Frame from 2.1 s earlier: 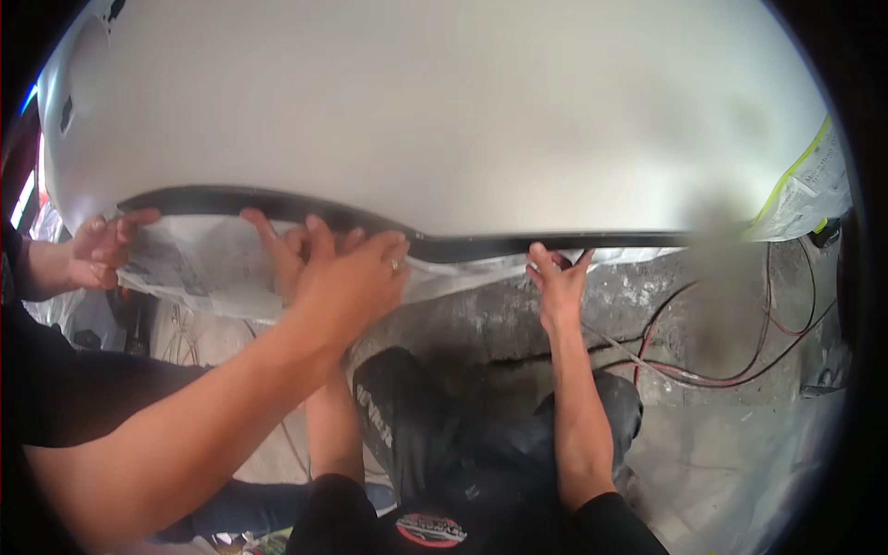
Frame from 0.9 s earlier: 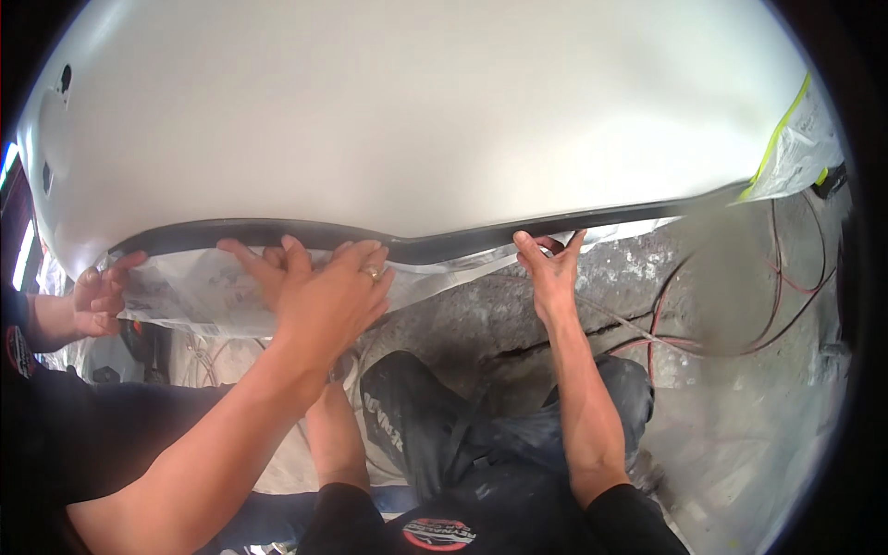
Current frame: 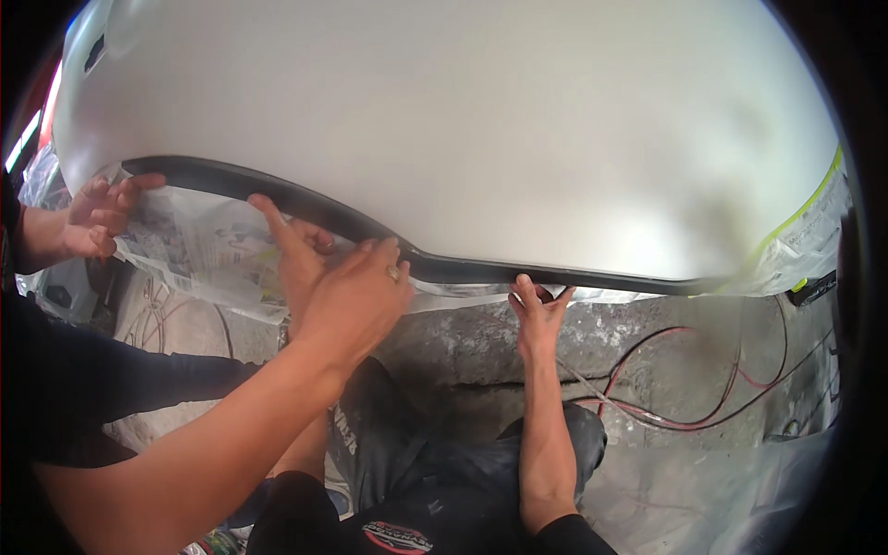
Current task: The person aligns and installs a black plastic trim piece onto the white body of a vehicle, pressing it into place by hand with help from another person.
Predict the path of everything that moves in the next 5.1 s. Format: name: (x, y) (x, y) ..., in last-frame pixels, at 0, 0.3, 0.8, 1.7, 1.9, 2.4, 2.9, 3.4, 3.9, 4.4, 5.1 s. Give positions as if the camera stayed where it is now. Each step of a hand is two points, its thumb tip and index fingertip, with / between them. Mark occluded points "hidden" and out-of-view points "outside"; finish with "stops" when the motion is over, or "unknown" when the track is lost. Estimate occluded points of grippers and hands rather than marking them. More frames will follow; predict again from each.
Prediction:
left hand: (318, 214)/(318, 233) (269, 205)/(322, 244) (356, 247)/(349, 223) (375, 241)/(314, 198) (378, 242)/(336, 212) (381, 242)/(327, 221) (381, 243)/(262, 196) (381, 243)/(261, 198) (382, 244)/(262, 198) (384, 244)/(264, 198) (385, 245)/(277, 204)

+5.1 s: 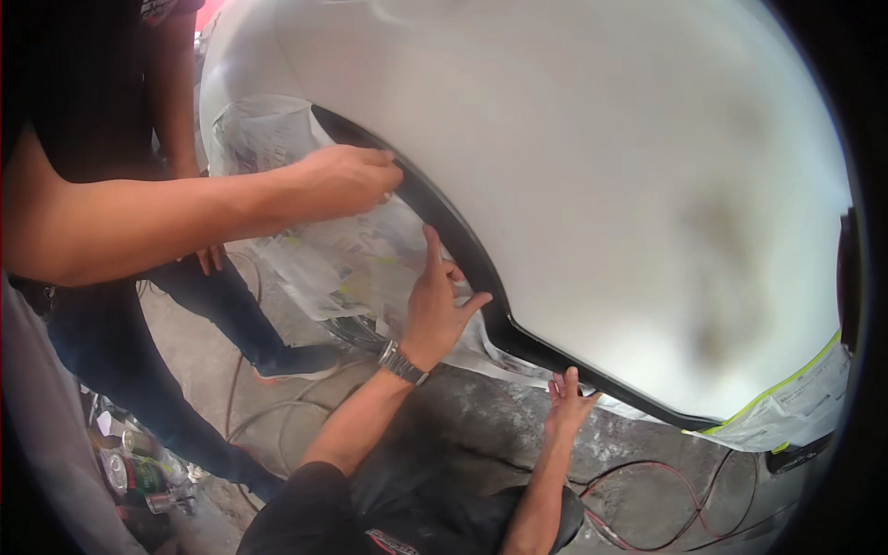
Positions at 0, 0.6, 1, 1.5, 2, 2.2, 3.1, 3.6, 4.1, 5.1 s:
left hand: (487, 300)/(425, 226) (493, 299)/(445, 237) (493, 300)/(445, 239) (487, 300)/(440, 239) (485, 300)/(432, 238) (487, 299)/(424, 227) (458, 272)/(395, 174) stops

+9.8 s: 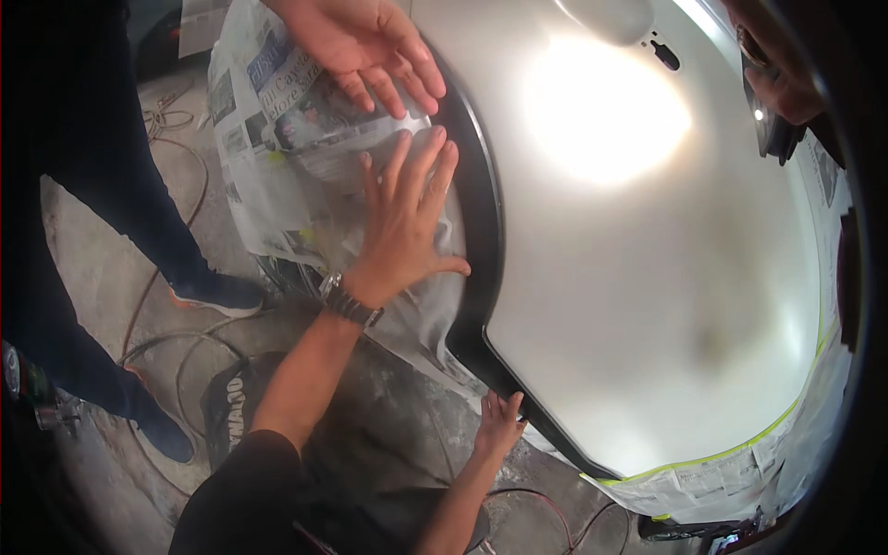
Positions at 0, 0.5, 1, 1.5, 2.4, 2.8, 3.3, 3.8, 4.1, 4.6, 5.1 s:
left hand: (462, 267)/(455, 146) (465, 266)/(459, 145) (467, 266)/(461, 154) (464, 262)/(460, 164) (455, 263)/(431, 156) (445, 258)/(421, 153) (447, 254)/(428, 174) (412, 228)/(410, 167) (396, 224)/(408, 175) (399, 223)/(408, 174) (426, 236)/(419, 159)
right hand: (523, 399)/(516, 397) (524, 397)/(517, 393) (525, 398)/(518, 393) (525, 399)/(516, 395) (503, 392)/(515, 408) (503, 394)/(518, 413) (502, 393)/(513, 413) (503, 393)/(516, 403) (503, 392)/(517, 404) (503, 392)/(511, 417) (500, 393)/(511, 416)

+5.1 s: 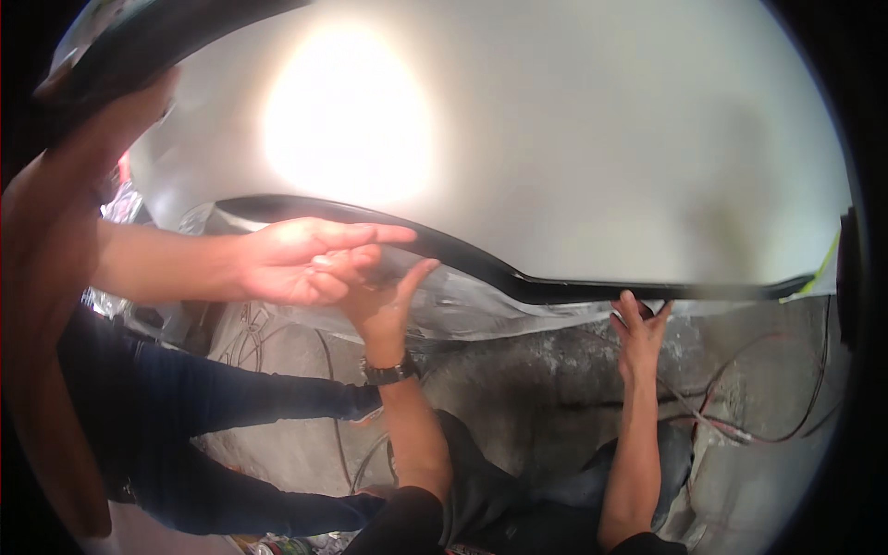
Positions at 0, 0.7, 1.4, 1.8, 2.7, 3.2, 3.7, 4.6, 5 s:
left hand: (405, 260)/(329, 235) (442, 258)/(322, 230) (439, 259)/(338, 240) (439, 259)/(333, 241) (427, 258)/(318, 225) (411, 250)/(314, 226) (407, 234)/(302, 214) (400, 226)/(278, 224) (412, 232)/(297, 216)

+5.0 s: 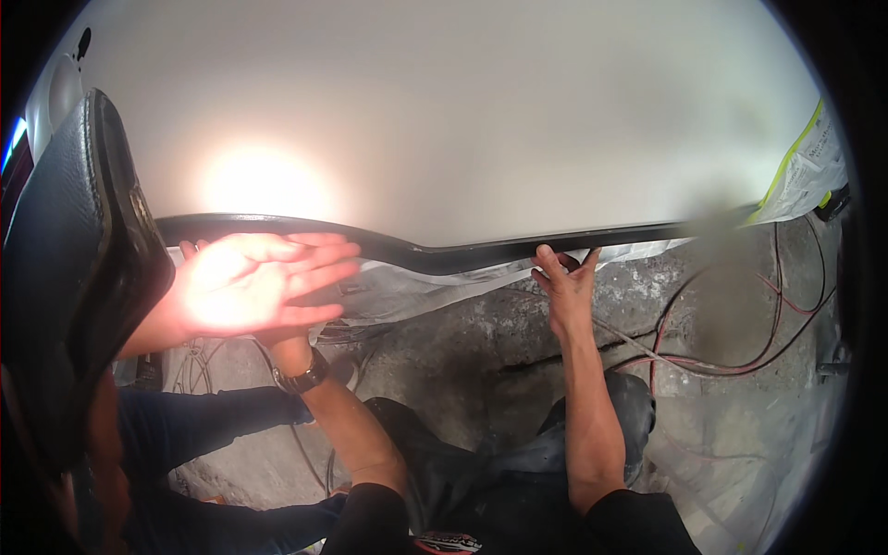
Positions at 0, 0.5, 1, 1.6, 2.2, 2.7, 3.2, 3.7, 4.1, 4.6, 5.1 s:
left hand: (291, 229)/(181, 238) (314, 254)/(207, 247) (314, 249)/(209, 254) (319, 252)/(203, 255) (320, 249)/(197, 247) (314, 251)/(210, 248) (295, 269)/(285, 253) (342, 272)/(308, 264) (354, 266)/(316, 261) (337, 256)/(304, 249) (342, 268)/(304, 263)
right hand: (542, 249)/(581, 235) (541, 250)/(590, 238) (543, 251)/(591, 245) (539, 252)/(589, 249) (539, 250)/(587, 248) (543, 246)/(581, 236) (546, 248)/(589, 246) (555, 266)/(573, 252) (562, 276)/(581, 255) (550, 257)/(576, 246) (545, 276)/(571, 257)

